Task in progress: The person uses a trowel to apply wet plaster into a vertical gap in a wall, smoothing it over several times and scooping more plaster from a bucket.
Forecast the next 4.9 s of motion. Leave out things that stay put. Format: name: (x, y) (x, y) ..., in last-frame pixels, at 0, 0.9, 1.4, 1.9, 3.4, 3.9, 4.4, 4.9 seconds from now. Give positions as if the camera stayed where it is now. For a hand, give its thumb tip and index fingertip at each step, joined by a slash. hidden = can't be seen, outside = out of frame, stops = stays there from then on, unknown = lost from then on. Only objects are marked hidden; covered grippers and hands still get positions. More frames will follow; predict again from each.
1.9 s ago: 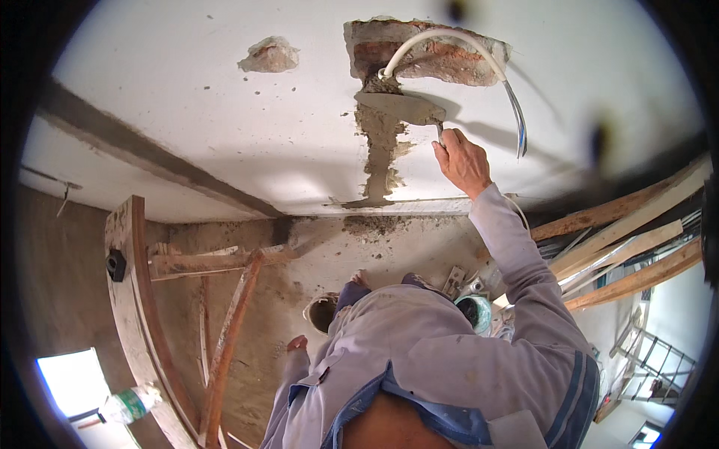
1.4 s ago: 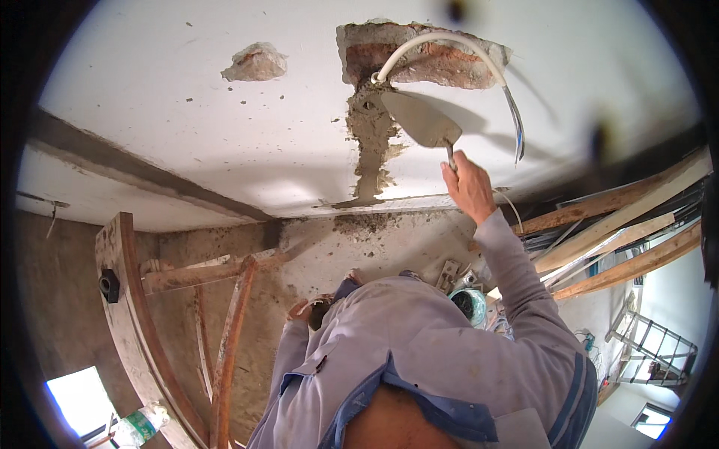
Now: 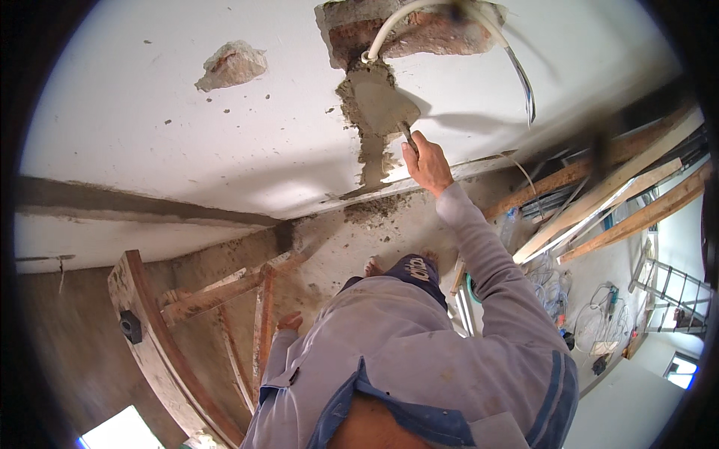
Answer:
metal trowel with wooden handle: (389, 110) (427, 100) (383, 122) (398, 161) (373, 179) (403, 148) (397, 39) (392, 32)
left hand: (302, 319)/(300, 312) (335, 299)/(333, 295) (318, 304)/(317, 299) (329, 303)/(327, 296) (408, 339)/(403, 334) (399, 371)/(394, 368) (391, 345)/(386, 340) (400, 351)/(396, 346)
right hand: (404, 147)/(415, 149) (455, 150)/(468, 151) (398, 167)/(401, 172) (447, 175)/(457, 170) (434, 197)/(435, 181) (448, 168)/(447, 151) (467, 33)/(466, 17) (446, 29)/(453, 15)

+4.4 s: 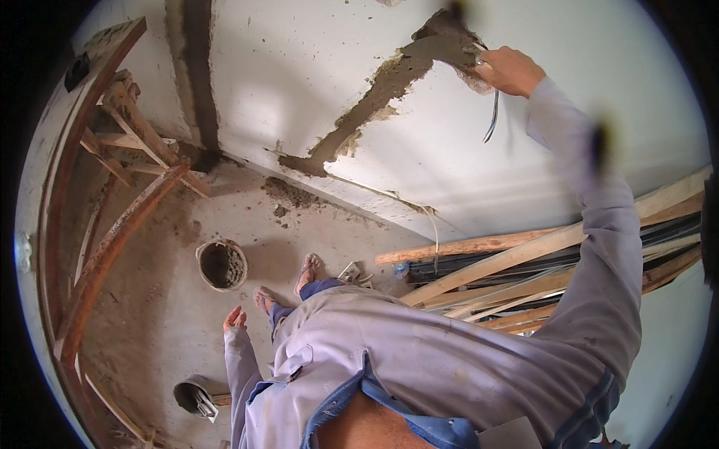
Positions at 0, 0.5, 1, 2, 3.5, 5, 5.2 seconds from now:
metal trowel with wooden handle: (454, 51) (454, 47) (429, 68) (381, 86) (342, 118) (424, 130) (416, 118)
left hand: (242, 313)/(238, 308) (246, 328)/(243, 322) (257, 318)/(253, 313) (219, 363)/(224, 353) (180, 290)/(179, 281) (265, 310)/(260, 302) (261, 316)/(256, 308)
right hand: (488, 69)/(491, 67) (480, 62)/(486, 62) (451, 94)/(458, 89) (368, 108)/(352, 118) (344, 139)/(340, 152) (422, 160)/(429, 158) (415, 151)/(423, 151)

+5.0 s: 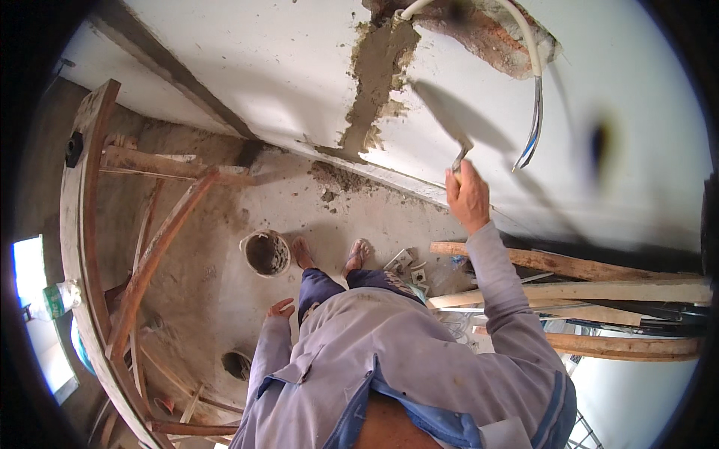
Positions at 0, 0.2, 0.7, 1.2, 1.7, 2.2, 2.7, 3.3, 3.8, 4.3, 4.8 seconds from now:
metal trowel with wooden handle: (449, 126) (438, 108) (444, 102) (404, 71) (404, 70) (385, 98) (444, 61) (428, 80) (426, 72) (413, 71) (403, 117)
left hand: (293, 308)/(290, 299) (291, 311)/(288, 302) (295, 298)/(293, 290) (291, 284)/(290, 277) (275, 288)/(274, 282) (274, 285)/(273, 278) (270, 280)/(268, 273) (304, 285)/(302, 274) (333, 300)/(332, 296) (321, 323)/(320, 325) (303, 332)/(303, 331)
right hand: (448, 168)/(457, 166) (439, 156)/(450, 155) (443, 153)/(454, 151) (416, 126)/(431, 125) (413, 127)/(426, 124) (406, 148)/(416, 140) (442, 117)/(456, 121) (433, 133)/(448, 138) (426, 127)/(436, 134) (412, 126)/(421, 136) (418, 150)/(430, 152)

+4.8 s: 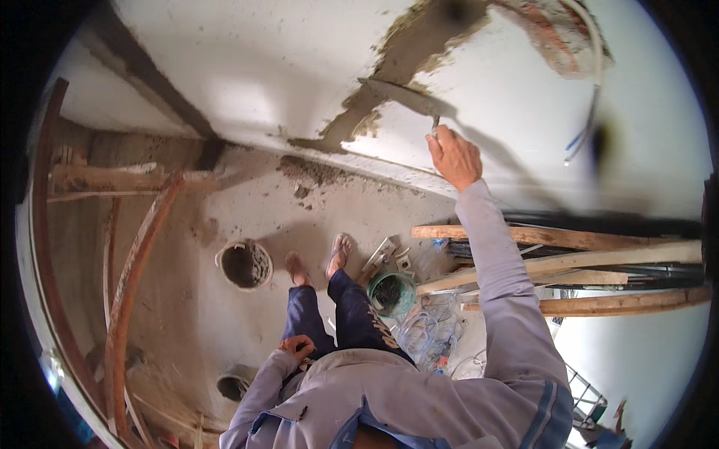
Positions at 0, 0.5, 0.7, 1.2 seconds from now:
metal trowel with wooden handle: (412, 102) (402, 104) (408, 110) (432, 70)
left hand: (312, 348)/(311, 347) (275, 320)/(274, 316) (284, 331)/(281, 326) (316, 336)/(318, 334)
right hand: (431, 138)/(442, 140) (423, 139)/(431, 143) (426, 149)/(436, 151) (434, 118)/(439, 124)

